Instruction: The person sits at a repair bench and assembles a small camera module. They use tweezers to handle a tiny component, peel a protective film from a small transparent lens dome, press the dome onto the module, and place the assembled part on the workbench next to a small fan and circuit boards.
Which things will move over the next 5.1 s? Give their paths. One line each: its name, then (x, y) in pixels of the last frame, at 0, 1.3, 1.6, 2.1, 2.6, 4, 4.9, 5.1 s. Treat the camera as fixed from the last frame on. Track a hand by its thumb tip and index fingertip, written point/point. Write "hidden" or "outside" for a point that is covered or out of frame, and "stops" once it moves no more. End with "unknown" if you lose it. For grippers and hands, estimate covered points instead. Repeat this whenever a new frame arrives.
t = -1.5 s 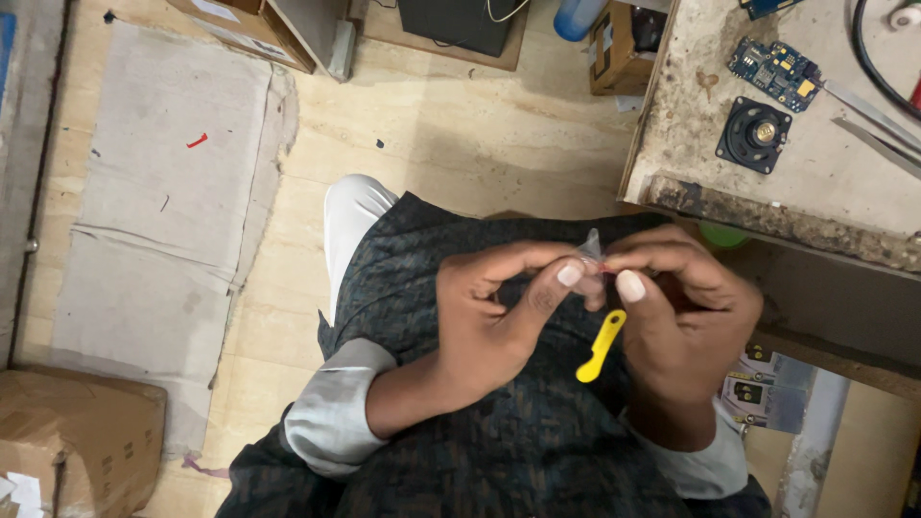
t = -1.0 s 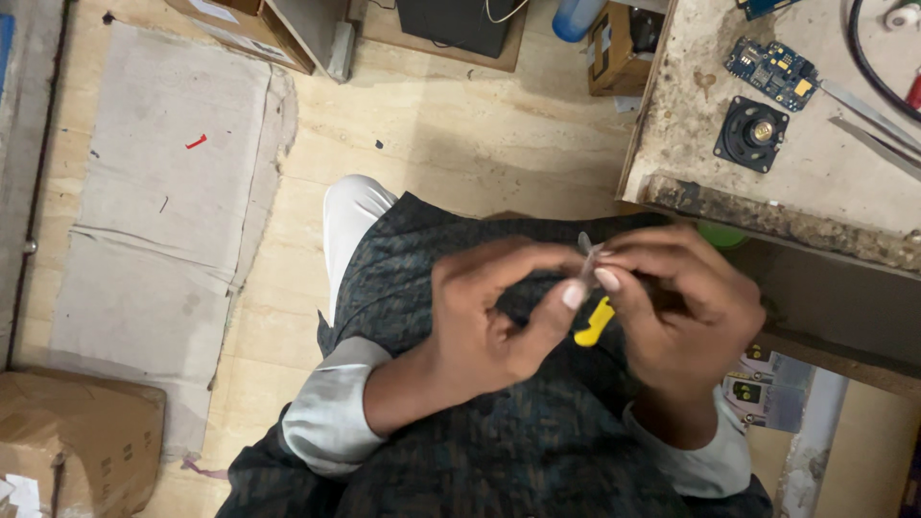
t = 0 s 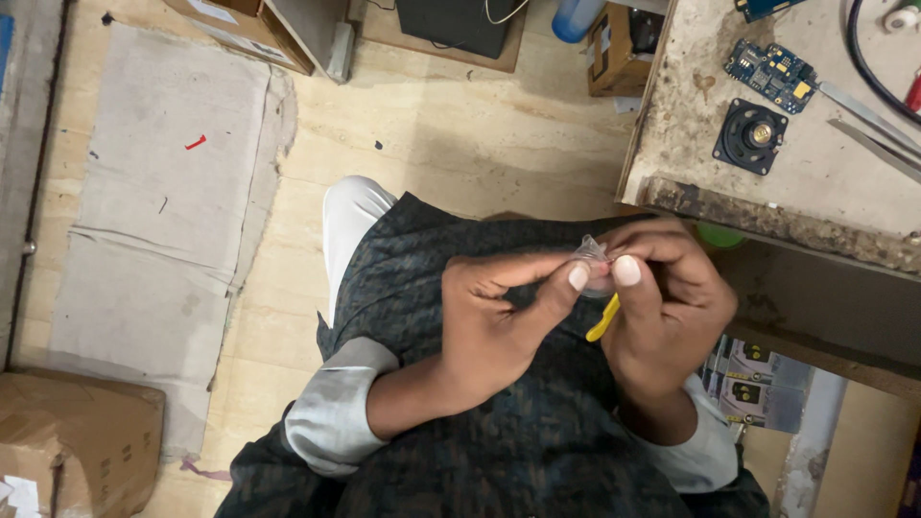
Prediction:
yellow-handled folding knife: (609, 311) (572, 306) (570, 305) (592, 303) (698, 293) (597, 253) (793, 166) (809, 164)
small transparent plastic dome: (591, 265) (585, 269) (592, 270) (597, 271) (641, 252) (823, 126) stops
left hand: (577, 270)/(593, 257) (572, 265)/(588, 259) (577, 268)/(592, 261) (576, 265)/(591, 258) (615, 251)/(617, 244) (590, 247)/(599, 236) (813, 169)/(825, 150) (741, 209)/(747, 185)
right hand: (623, 257)/(618, 265) (615, 253)/(607, 258) (629, 257)/(609, 268) (656, 252)/(633, 261) (780, 266)/(743, 273) (655, 196)/(634, 202) (851, 203)/(823, 211) (793, 202)/(768, 210)

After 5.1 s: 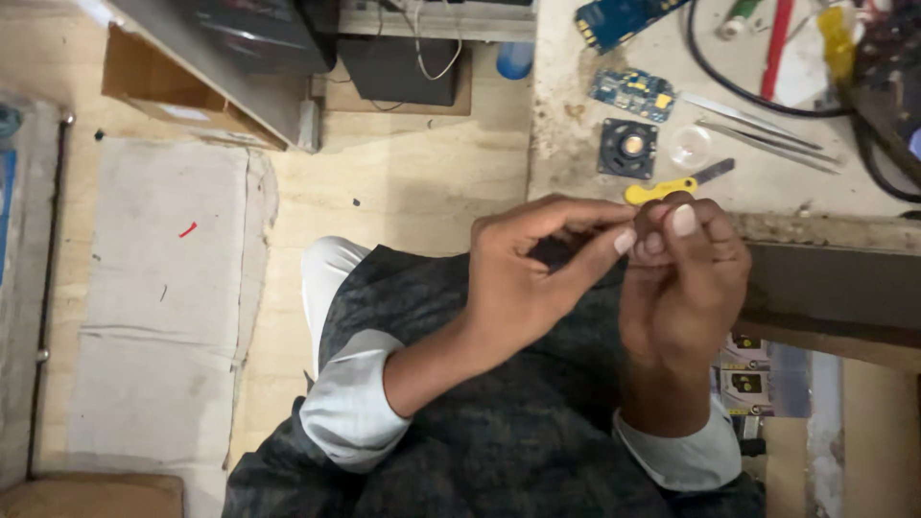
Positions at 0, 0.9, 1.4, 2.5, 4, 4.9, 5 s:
tiny copper-red wire coil: hidden (604, 271) (589, 270) (557, 279) hidden (549, 280) (544, 277)
left hand: (624, 235)/(626, 212) (588, 278)/(586, 268) (570, 284)/(566, 275) (537, 291)/(536, 282) (522, 280)/(521, 280) stops
right hand: (683, 216)/(666, 226) (633, 271)/(623, 265) (639, 276)/(625, 248) (582, 274)/(585, 276) (571, 278)/(569, 275) (572, 284)/(569, 281) (583, 278)/(571, 271)

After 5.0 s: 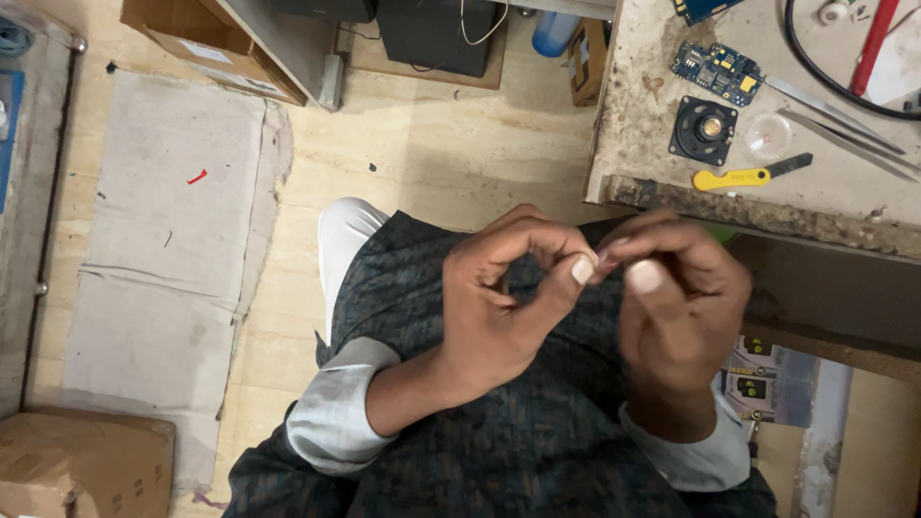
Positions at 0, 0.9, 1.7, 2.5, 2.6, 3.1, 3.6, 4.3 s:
tiny copper-red wire coil: (603, 259) (604, 271) (626, 274) (615, 285) (614, 285) (614, 286) (608, 288) (606, 285)
left hand: (585, 260)/(584, 260) (587, 278)/(583, 272) (593, 292)/(591, 275) (598, 294)/(599, 270) (598, 290)/(599, 273) (599, 286)/(593, 280) (598, 283)/(590, 286) (588, 272)/(594, 274)
right hand: (639, 265)/(625, 256) (623, 271)/(625, 267) (644, 277)/(641, 274) (617, 275)/(634, 267) (614, 279)/(634, 267) (628, 294)/(629, 282) (620, 293)/(623, 288) (626, 283)/(614, 283)

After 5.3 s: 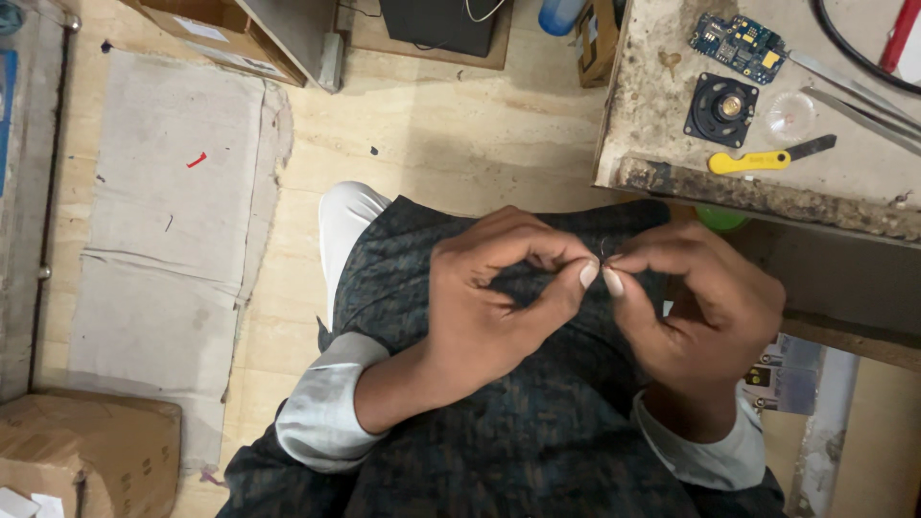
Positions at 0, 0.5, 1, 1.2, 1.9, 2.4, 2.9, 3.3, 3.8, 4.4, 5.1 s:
tiny copper-red wire coil: (602, 259) (601, 267) (608, 277) (609, 279) (612, 282) (597, 279) (608, 287) (613, 290) (606, 296) (614, 302) (591, 313)
left hand: (583, 265)/(582, 255) (585, 260)/(590, 262) (591, 277)/(586, 287) (594, 280)/(585, 293) (586, 283)/(592, 288) (578, 275)/(594, 279) (585, 281)/(598, 286) (582, 273)/(596, 277) (572, 267)/(582, 271) (534, 270)/(512, 286) (571, 318)/(581, 299)
right hand: (605, 258)/(627, 257) (607, 278)/(633, 246) (606, 267)/(630, 263) (597, 273)/(632, 268) (603, 275)/(635, 262) (587, 269)/(611, 260) (601, 263)/(626, 275) (604, 284)/(624, 279) (599, 305)/(617, 295) (607, 305)/(626, 294) (582, 323)/(603, 307)

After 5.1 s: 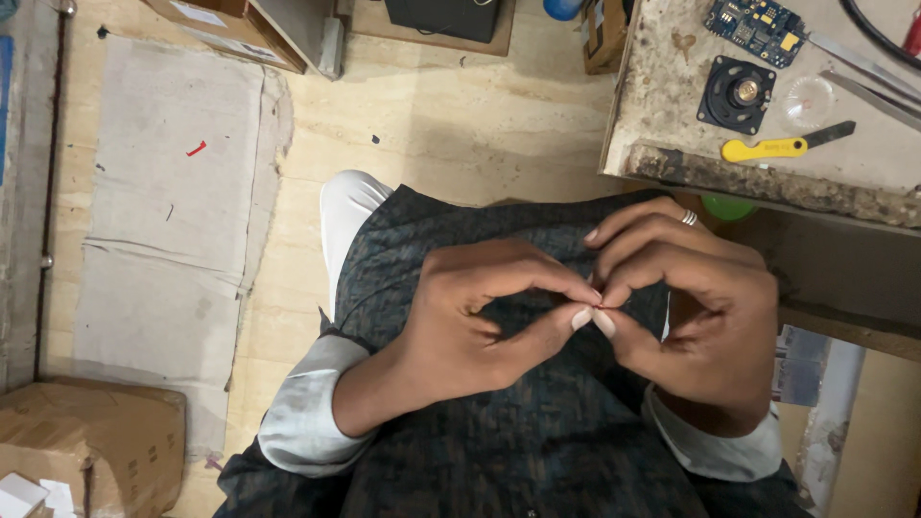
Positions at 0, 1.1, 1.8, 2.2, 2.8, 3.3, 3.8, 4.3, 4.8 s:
tiny copper-red wire coil: (597, 307) (598, 284) (607, 295) (601, 304) (595, 309) (593, 298) stops
left hand: (578, 311)/(588, 292) (591, 285)/(582, 274) (574, 303)/(575, 274) (589, 312)/(592, 283) (591, 305)/(585, 296) (587, 288)/(576, 281) (580, 293)/(572, 283) (587, 304)/(584, 287) (585, 289)/(576, 281)
right hand: (588, 317)/(609, 300) (594, 284)/(615, 277) (605, 294)/(626, 287) (606, 304)/(624, 296) (593, 311)/(612, 300) (592, 294)/(607, 281) (588, 293)/(609, 281) (592, 302)/(609, 283) (583, 302)/(604, 281)

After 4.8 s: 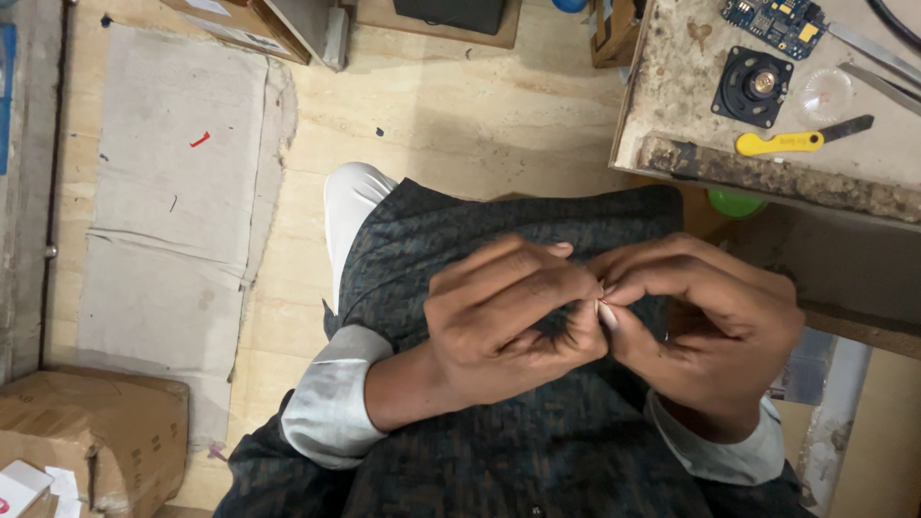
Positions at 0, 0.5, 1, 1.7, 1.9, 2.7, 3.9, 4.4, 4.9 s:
tiny copper-red wire coil: (600, 299) (598, 296) (602, 289) (603, 293) (604, 297) (604, 293) (621, 285) (612, 288) (605, 283)
left hand: (594, 285)/(585, 278) (587, 282)/(582, 271) (583, 289)/(590, 262) (588, 274)/(587, 275) (585, 273)/(582, 281) (594, 284)/(587, 285) (569, 254)/(592, 255) (593, 293)/(597, 273) (589, 281)/(587, 269)
right hand: (591, 298)/(613, 277) (595, 298)/(612, 282) (610, 298)/(620, 287) (609, 297)/(622, 293) (609, 301)/(624, 294) (599, 295)/(617, 279) (630, 290)/(634, 284) (619, 294)/(627, 289) (610, 287)/(619, 286)

